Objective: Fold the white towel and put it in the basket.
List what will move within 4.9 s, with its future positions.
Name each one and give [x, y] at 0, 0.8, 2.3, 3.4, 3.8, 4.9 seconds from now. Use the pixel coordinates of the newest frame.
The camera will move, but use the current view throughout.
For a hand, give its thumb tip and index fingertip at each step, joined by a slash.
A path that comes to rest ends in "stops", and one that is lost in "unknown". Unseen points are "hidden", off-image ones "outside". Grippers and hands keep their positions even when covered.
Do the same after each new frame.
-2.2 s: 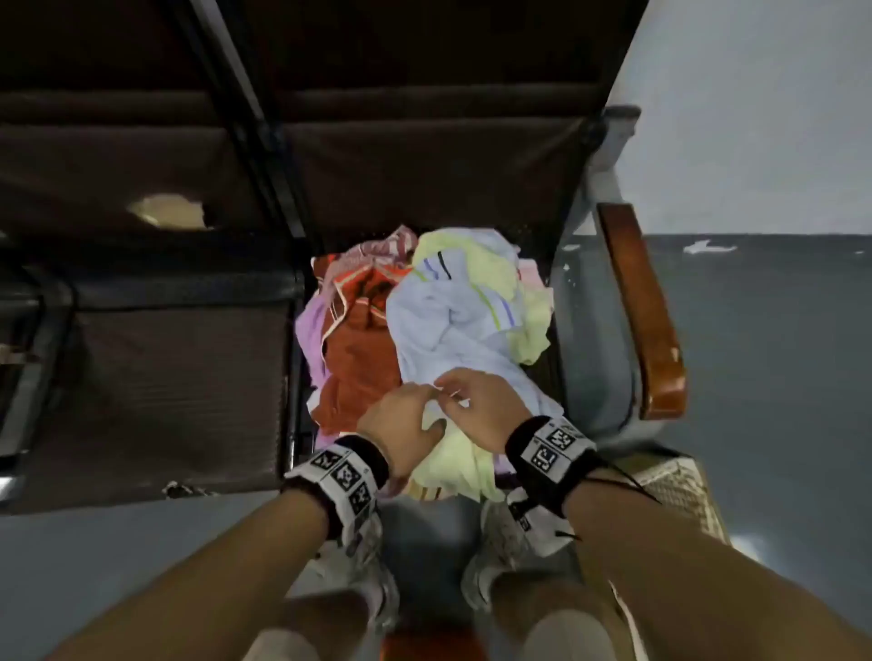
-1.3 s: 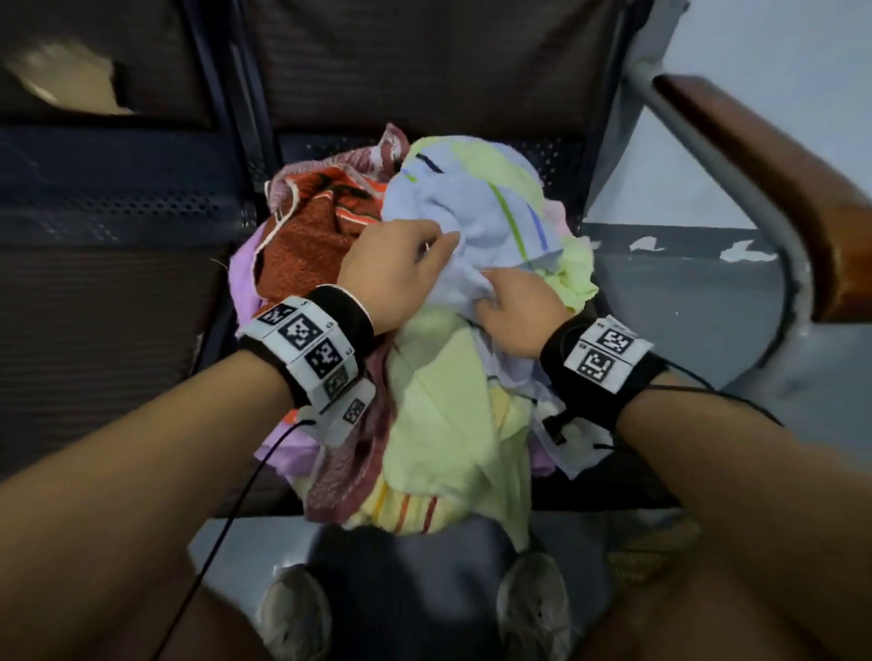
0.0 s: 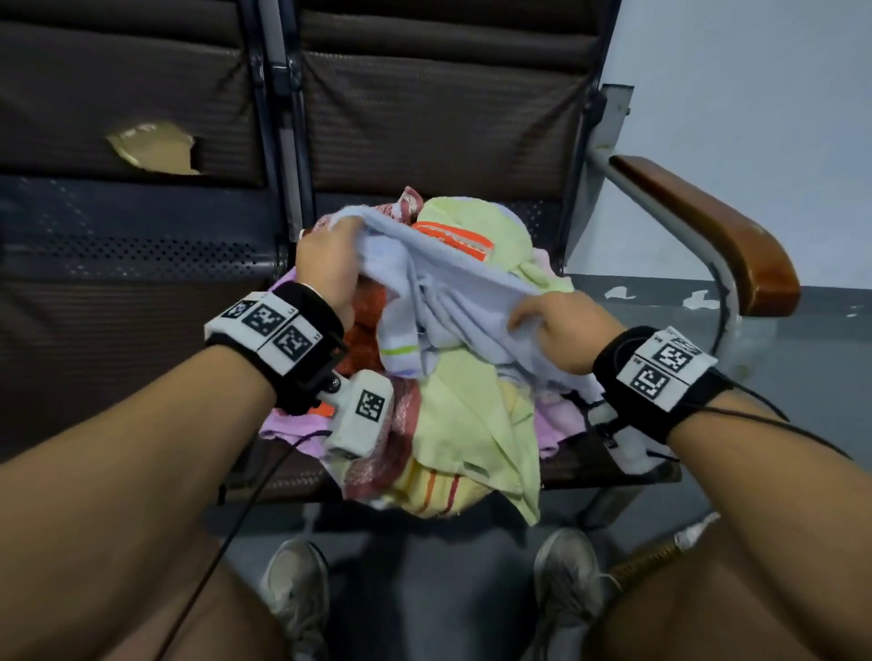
white towel with green stripe: [443, 293] [435, 280] [455, 269] [484, 288] [525, 267] [487, 372]
left hand: [360, 222]/[367, 230] [330, 250]/[329, 238] [355, 129]/[359, 160] [574, 65]/[576, 112] [506, 150]/[525, 146] [438, 379]/[449, 387]
right hand: [549, 326]/[509, 326] [518, 249]/[526, 289] [651, 209]/[639, 223] [563, 33]/[537, 93] [594, 101]/[554, 90] [535, 395]/[536, 403]

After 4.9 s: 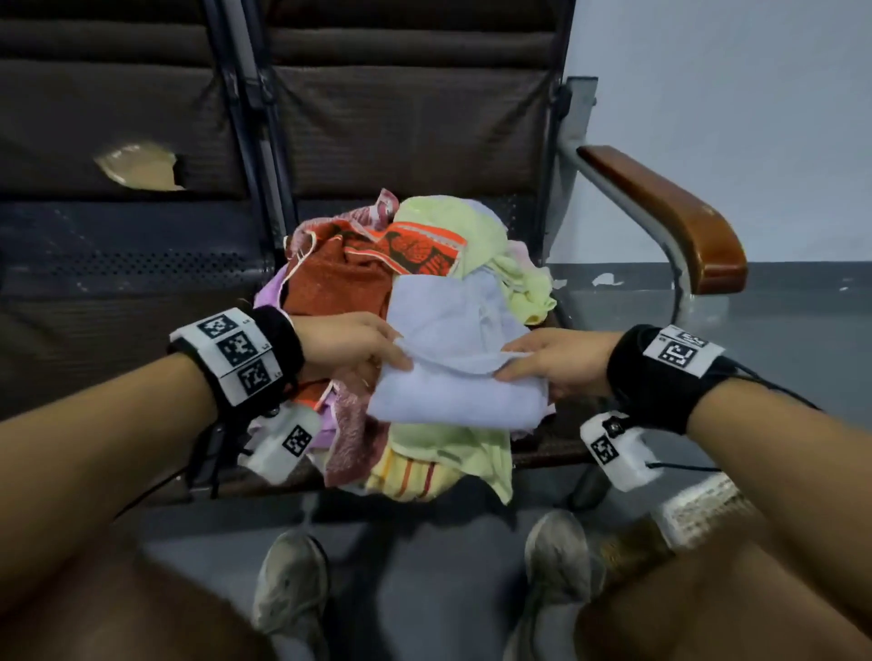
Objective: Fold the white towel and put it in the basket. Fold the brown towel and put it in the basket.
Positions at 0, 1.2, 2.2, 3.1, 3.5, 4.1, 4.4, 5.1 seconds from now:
white towel with green stripe: [456, 361] [446, 322] [454, 316] [783, 548] [715, 562] stops
left hand: [405, 369]/[416, 376] [402, 345]/[415, 336] [440, 294]/[417, 291] [764, 530]/[732, 510] unknown
right hand: [498, 380]/[498, 387] [492, 359]/[483, 355] [470, 323]/[478, 272] [800, 534]/[776, 530] [725, 547]/[704, 551] [773, 507]/[760, 515] [689, 386]/[672, 400] [395, 349]/[393, 348]

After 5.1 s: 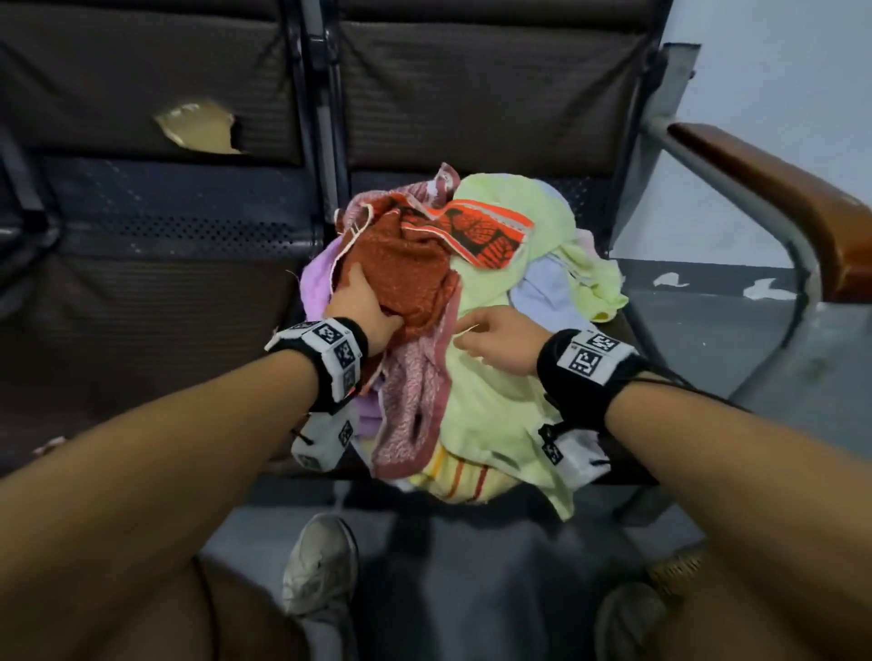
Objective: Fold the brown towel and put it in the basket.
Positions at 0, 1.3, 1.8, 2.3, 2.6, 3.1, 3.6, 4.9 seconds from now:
brown towel with orange leaf border: [409, 266] [528, 303] [530, 342] [517, 325] [508, 341] [527, 316] [514, 325] [500, 313]
left hand: [399, 318]/[358, 271] [511, 193]/[495, 267] [524, 275]/[526, 281] [458, 234]/[474, 227] [525, 267]/[506, 270] [494, 214]/[492, 252] [455, 204]/[459, 221] [401, 216]/[421, 203]
right hand: [454, 337]/[450, 336] [571, 287]/[578, 288] [548, 261]/[568, 254] [628, 281]/[625, 284] [523, 319]/[564, 326] [580, 226]/[578, 250] [562, 306]/[569, 274] [570, 348]/[600, 355]

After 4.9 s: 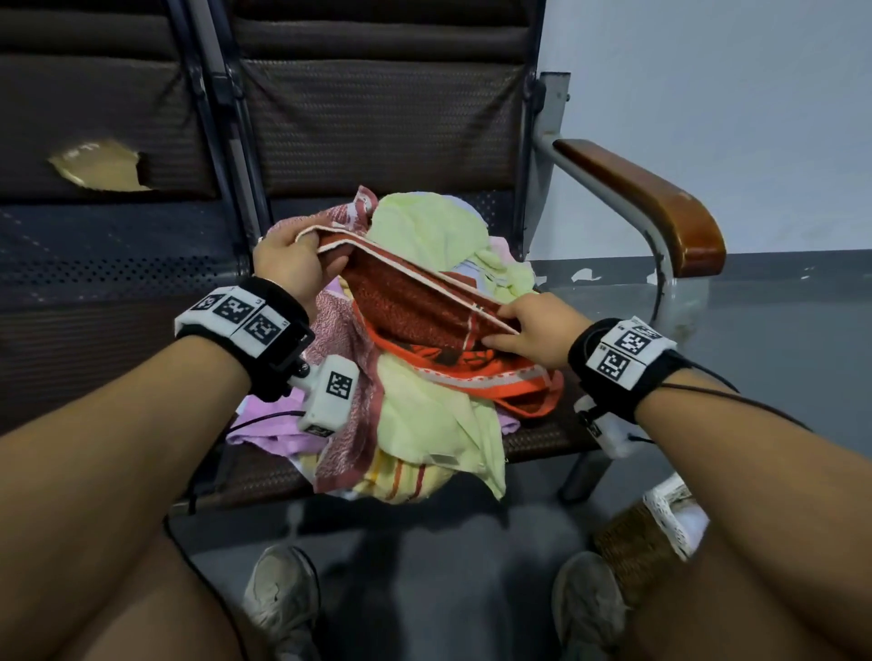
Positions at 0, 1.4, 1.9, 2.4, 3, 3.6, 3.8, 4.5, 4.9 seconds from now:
brown towel with orange leaf border: [429, 320] [461, 189] [468, 239] [520, 231] [510, 64] [467, 339] [461, 347] [448, 316] [445, 317]
left hand: [314, 238]/[331, 225] outside/[280, 30] [500, 98]/[508, 119] [437, 113]/[428, 115] [490, 4]/[467, 29] [424, 356]/[433, 356] [430, 328]/[435, 324] [432, 312]/[417, 292] [403, 340]/[409, 322]
right hand: [483, 342]/[509, 344] [585, 32]/[596, 104] [483, 34]/[467, 102] [502, 78]/[493, 115] [543, 3]/[544, 7] [511, 370]/[500, 371] [498, 352]/[491, 353] [452, 365]/[453, 330] [486, 347]/[478, 341]

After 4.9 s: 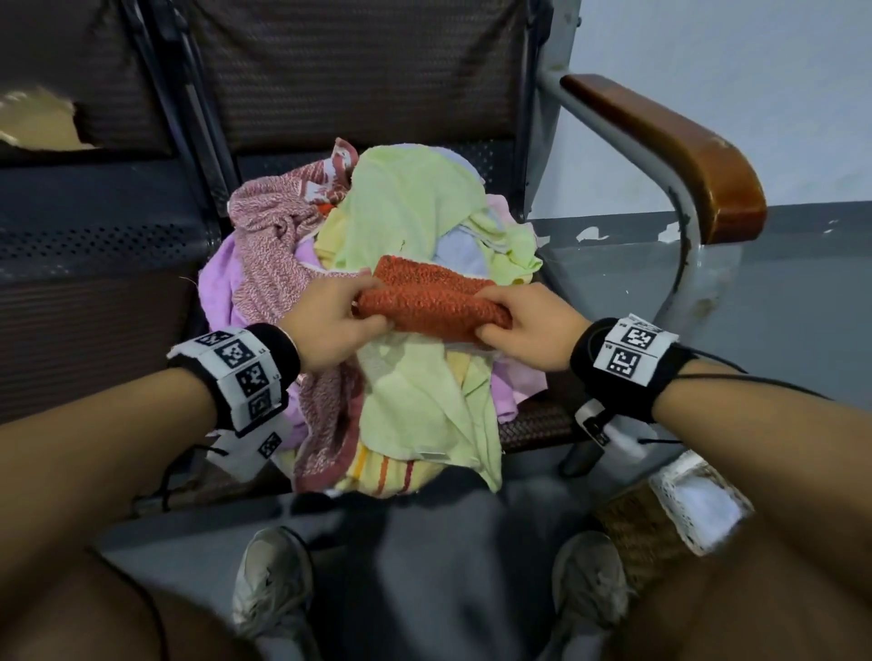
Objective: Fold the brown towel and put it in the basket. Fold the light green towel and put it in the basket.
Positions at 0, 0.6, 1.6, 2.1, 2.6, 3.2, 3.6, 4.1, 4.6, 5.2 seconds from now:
brown towel with orange leaf border: [431, 300] [436, 325] outside [767, 571] [747, 580] [845, 610] hidden hidden hidden hidden
light green towel: [416, 361] [416, 361] [416, 361] [416, 361] [416, 361] [416, 361] [416, 361] [397, 302] [395, 317] [367, 308]
left hand: [386, 322]/[393, 301] [400, 273]/[373, 336] [839, 479]/[804, 444] [762, 561]/[725, 541] [748, 543]/[728, 537] [727, 368]/[728, 376] [425, 338]/[421, 310] [386, 326]/[366, 283] [395, 310]/[414, 282] [326, 287]/[302, 280]
right hand: [481, 328]/[471, 321] [467, 312]/[480, 335] outside/[836, 400] [787, 558]/[762, 550] [772, 547]/[762, 548] [733, 382]/[715, 396] [469, 308]/[470, 317] [404, 299]/[395, 299] [431, 262]/[430, 235] [436, 254]/[448, 249]

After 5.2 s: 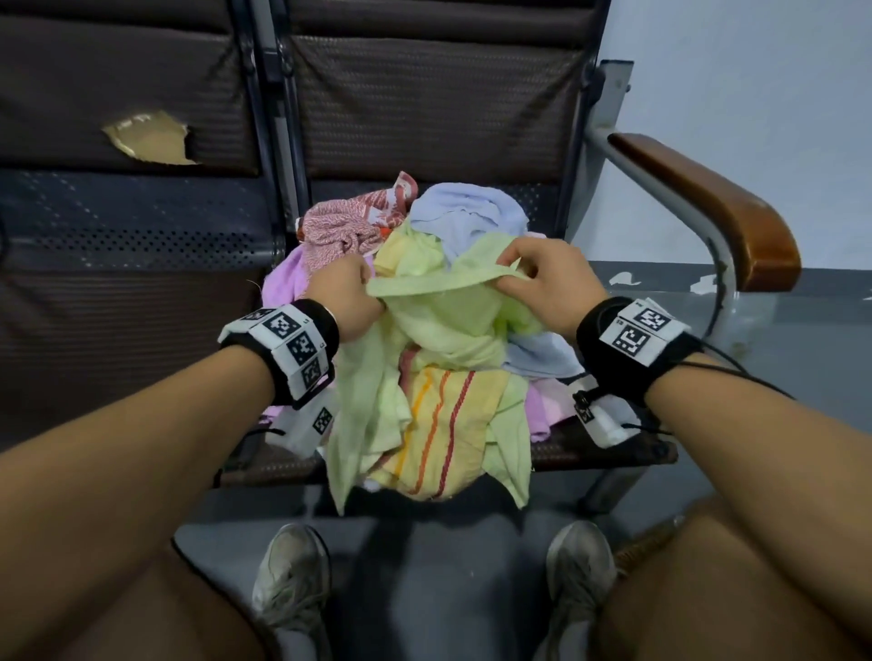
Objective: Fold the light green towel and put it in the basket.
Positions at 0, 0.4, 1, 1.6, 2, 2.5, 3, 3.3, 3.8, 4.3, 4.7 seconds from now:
light green towel: [436, 313] [437, 307] [424, 308] [409, 315] [436, 296] [444, 277] [476, 230] [500, 177] [481, 209] [509, 253] [509, 254]
left hand: [386, 298]/[369, 289] [376, 242]/[393, 251] [345, 229]/[361, 234] [356, 230]/[380, 218] [311, 240]/[328, 238] [337, 178]/[355, 187] [320, 91]/[331, 62] outside outside/[466, 104] [488, 136]/[474, 103] [490, 69]/[487, 71]
right hand: [490, 276]/[501, 273] [481, 298]/[469, 268] [487, 329]/[469, 336] [399, 362]/[450, 376] [512, 263]/[522, 292] [571, 220]/[559, 251] [660, 121]/[612, 136] outside/[692, 48] [550, 20]/[525, 61] [556, 100]/[520, 97] [590, 114]/[597, 133]

